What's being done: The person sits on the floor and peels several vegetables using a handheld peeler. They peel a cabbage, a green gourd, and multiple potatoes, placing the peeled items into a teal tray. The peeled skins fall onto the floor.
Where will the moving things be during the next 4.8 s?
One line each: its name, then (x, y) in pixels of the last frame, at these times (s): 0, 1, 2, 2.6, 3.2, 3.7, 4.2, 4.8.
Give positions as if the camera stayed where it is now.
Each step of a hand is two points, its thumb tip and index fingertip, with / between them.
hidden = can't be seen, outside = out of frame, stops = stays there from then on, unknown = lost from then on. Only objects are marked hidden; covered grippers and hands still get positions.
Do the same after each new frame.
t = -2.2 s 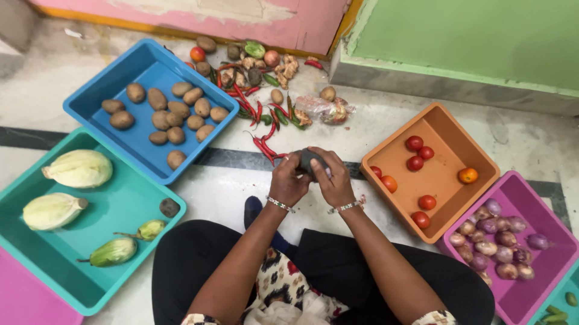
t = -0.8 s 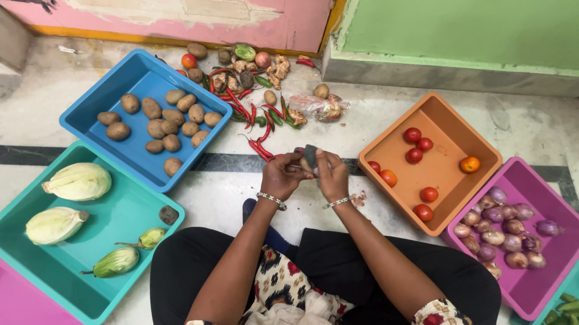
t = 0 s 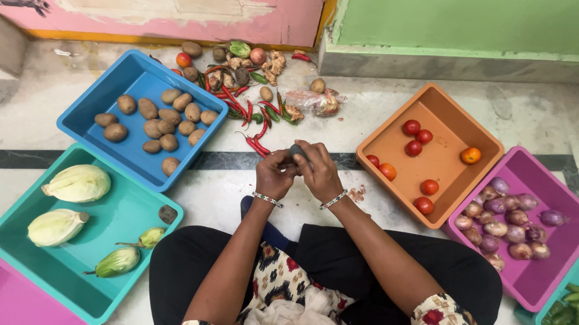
grey patterned cloth: (297, 153) (311, 154) (324, 149) (325, 153) (325, 144) (309, 154) (318, 155) (185, 128)
brown potato: hidden (302, 153) (310, 161) (320, 169) (297, 154) (302, 163) (303, 164) (149, 134)
left hand: (298, 166)/(297, 153) (299, 162)/(293, 147) (310, 170)/(309, 153) (322, 179)/(316, 158) (292, 151)/(296, 142) (308, 165)/(306, 158) (309, 160)/(309, 154) (169, 140)/(149, 130)
right hand: (297, 157)/(298, 141) (316, 145)/(310, 145) (313, 143)/(317, 152) (331, 139)/(329, 157) (336, 136)/(332, 131) (309, 148)/(309, 148) (323, 136)/(320, 151) (182, 108)/(177, 121)

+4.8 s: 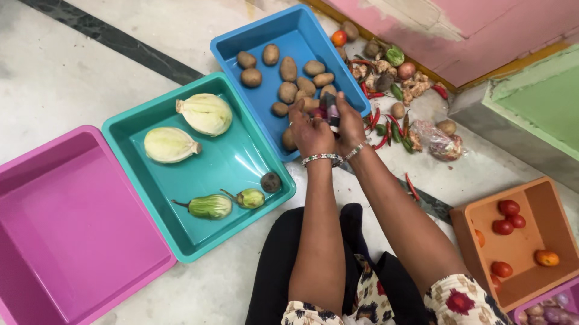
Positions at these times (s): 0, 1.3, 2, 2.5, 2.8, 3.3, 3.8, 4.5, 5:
grey patterned cloth: (331, 112) (433, 132) (459, 194) (460, 229) (454, 204) (442, 210) (445, 207) (442, 209) (450, 208)
brown potato: (446, 127) hidden (443, 188) (442, 200) (441, 208) (443, 215) (437, 208) (431, 212) (436, 213)
left hand: (318, 118)/(307, 100) (435, 161)/(427, 128) (442, 191)/(441, 171) (435, 225)/(440, 209) (431, 215)/(431, 195) (439, 217)/(441, 198) (430, 218)/(429, 196) (420, 218)/(419, 200) (428, 220)/(436, 200)
right hand: (343, 93)/(327, 101) (428, 138)/(438, 123) (459, 187)/(458, 177) (462, 231)/(465, 217) (469, 205)/(459, 202) (459, 198)/(444, 211) (463, 204)/(445, 196) (443, 208)/(443, 198) (456, 200)/(447, 198)

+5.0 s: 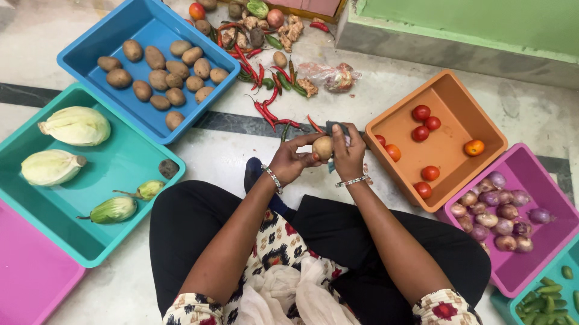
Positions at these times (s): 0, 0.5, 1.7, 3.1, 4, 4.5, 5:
grey patterned cloth: (337, 137) (330, 136) (308, 144) (321, 136) (313, 133) (323, 138) (318, 143)
brown potato: (323, 147) (322, 147) hidden (313, 144) (306, 139) (317, 145) (310, 142)
left hand: (320, 156)/(324, 135) (318, 161)/(319, 136) (305, 151)/(303, 131) (313, 154)/(307, 132) (307, 148)/(302, 130) (317, 157)/(314, 132) (314, 153)/(310, 131)
right hand: (335, 127)/(333, 128) (334, 127)/(329, 130) (301, 153)/(301, 136) (328, 135)/(321, 122) (316, 140)/(307, 127) (329, 130)/(320, 122) (320, 137)/(314, 123)

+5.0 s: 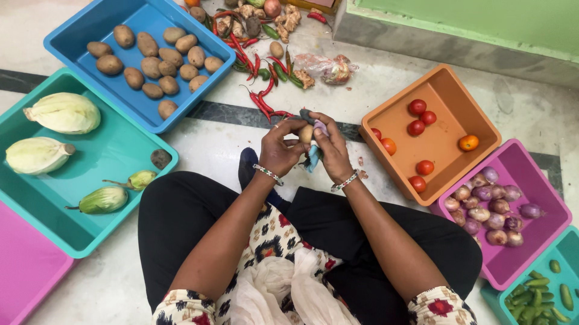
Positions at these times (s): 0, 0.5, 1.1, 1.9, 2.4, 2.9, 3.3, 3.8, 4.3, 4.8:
grey patterned cloth: (315, 135) (319, 131) (320, 138) (285, 108) (196, 72) (222, 82) (285, 67) (270, 70) (319, 149) (326, 130)
brown potato: (307, 135) (307, 130) (307, 141) (227, 100) (180, 77) (182, 98) stops
small brown potato: (276, 50) (276, 50) (276, 50) (276, 50) (276, 50) (276, 50) (276, 50) (287, 73) (299, 98) (312, 126)
left hand: (311, 146)/(307, 123) (309, 146)/(304, 119) (308, 151)/(310, 127) (276, 117)/(268, 91) (176, 80)/(173, 69) (218, 83)/(217, 76) (268, 71)/(266, 61) (264, 74)/(264, 68) (310, 150)/(311, 127) (311, 131)/(313, 120)
right hand: (317, 130)/(311, 116) (318, 127)/(318, 110) (310, 137)/(313, 119) (274, 105)/(273, 87) (190, 73)/(187, 63) (214, 89)/(207, 73) (281, 76)/(280, 58) (270, 77)/(263, 60) (317, 159)/(307, 134) (324, 130)/(323, 118)

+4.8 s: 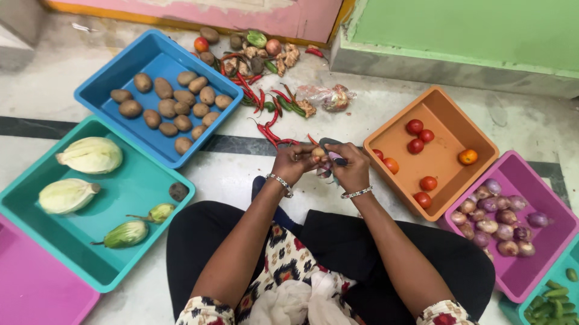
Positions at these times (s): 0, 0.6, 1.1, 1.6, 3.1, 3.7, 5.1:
grey patterned cloth: (332, 157) (318, 143) (317, 150) (331, 154) stops
left hand: (318, 158)/(319, 148) (313, 153)/(310, 139) (313, 161)/(310, 147) (314, 164)/(314, 145) (319, 168)/(314, 148) (316, 166)/(312, 151) (320, 167)/(317, 148)
right hand: (330, 157)/(328, 146) (327, 152)/(316, 137) (321, 161)/(316, 143) (330, 152)/(329, 140) (320, 160)/(318, 149) (324, 151)/(323, 139) (327, 152)/(325, 147)

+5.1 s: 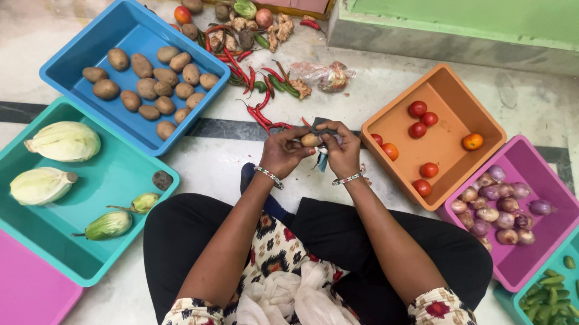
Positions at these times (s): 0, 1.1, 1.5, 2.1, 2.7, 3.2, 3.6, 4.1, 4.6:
small brown potato: (310, 140) (309, 140) (314, 140) (322, 151) (309, 135) (312, 151) stops
left hand: (314, 151)/(312, 130) (312, 144)/(307, 129) (321, 150)/(312, 136) (328, 164)/(321, 146) (318, 143)/(307, 125) (314, 155)/(312, 147) (317, 160)/(314, 151) (313, 161)/(315, 140) (318, 159)/(316, 140)
right hand: (323, 134)/(321, 129) (315, 133)/(312, 129) (323, 127)/(321, 125) (331, 123)/(329, 128) (340, 122)/(335, 117) (315, 129)/(322, 133) (318, 127)/(329, 139) (319, 129)/(329, 140) (323, 129)/(325, 137)

